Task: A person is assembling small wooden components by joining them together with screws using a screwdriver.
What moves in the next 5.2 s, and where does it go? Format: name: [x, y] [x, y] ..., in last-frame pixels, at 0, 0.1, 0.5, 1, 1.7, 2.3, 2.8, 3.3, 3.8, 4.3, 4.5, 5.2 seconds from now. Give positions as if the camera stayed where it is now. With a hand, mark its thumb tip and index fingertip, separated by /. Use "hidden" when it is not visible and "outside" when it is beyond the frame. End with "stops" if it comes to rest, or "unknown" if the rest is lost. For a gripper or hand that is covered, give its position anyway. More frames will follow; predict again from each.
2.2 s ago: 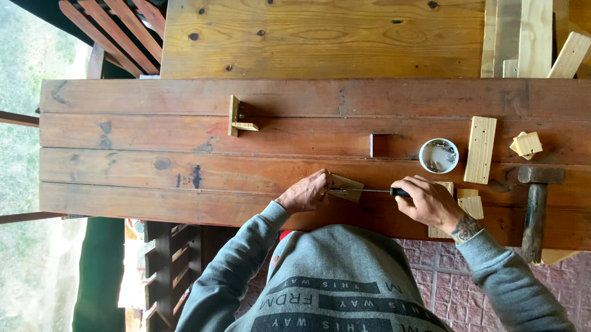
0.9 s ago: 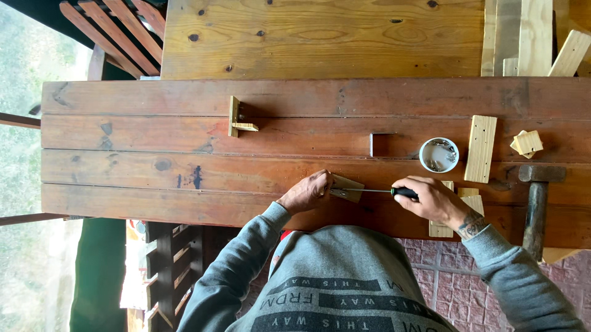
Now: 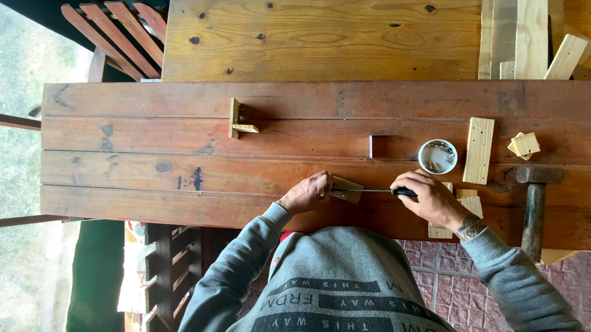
rectangular drilled wooden plate: [346, 189] [346, 189] [346, 189] [346, 189] [346, 189] [346, 189] [339, 186] [336, 183] [338, 185] stops
left hand: [329, 194]/[329, 188] [329, 193]/[328, 188] [329, 194]/[328, 188] [330, 193]/[328, 188] [330, 195]/[327, 188] [332, 193]/[326, 187] [329, 194]/[325, 188] [329, 194]/[327, 185] [329, 194]/[328, 184] [326, 197]/[330, 177] [325, 198]/[327, 172] [324, 195]/[326, 182]
right hand: [399, 198]/[393, 189] [399, 199]/[394, 190] [399, 199]/[392, 190] [395, 206]/[391, 196] [389, 211]/[393, 207] [384, 208]/[387, 203] [340, 195]/[341, 194] [323, 190]/[327, 189] [335, 191]/[339, 189] [342, 201]/[344, 193] [341, 200]/[344, 195] [343, 201]/[347, 198]

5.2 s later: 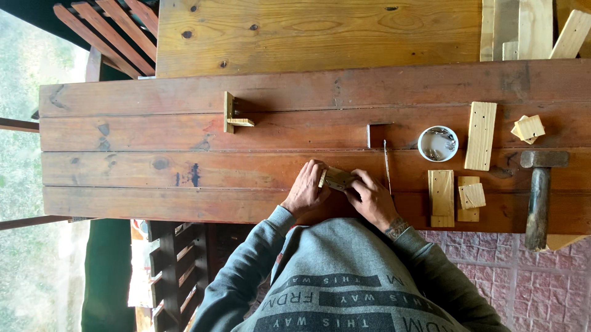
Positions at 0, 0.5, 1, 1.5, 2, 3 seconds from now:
rectangular drilled wooden plate: [340, 179] [340, 179] [338, 177] [340, 177] [341, 177] [380, 185]
small wooden block: [322, 178] [315, 174] [314, 168] [314, 176] [314, 178] [329, 179]
left hand: [325, 187]/[327, 173] [316, 183]/[312, 171] [317, 178]/[309, 167] [318, 186]/[312, 169] [321, 184]/[314, 168] [339, 187]/[329, 169]
right hand: [344, 192]/[348, 189] [346, 193]/[352, 189] [341, 191]/[345, 189] [340, 193]/[338, 190] [346, 196]/[343, 187] [379, 205]/[397, 183]

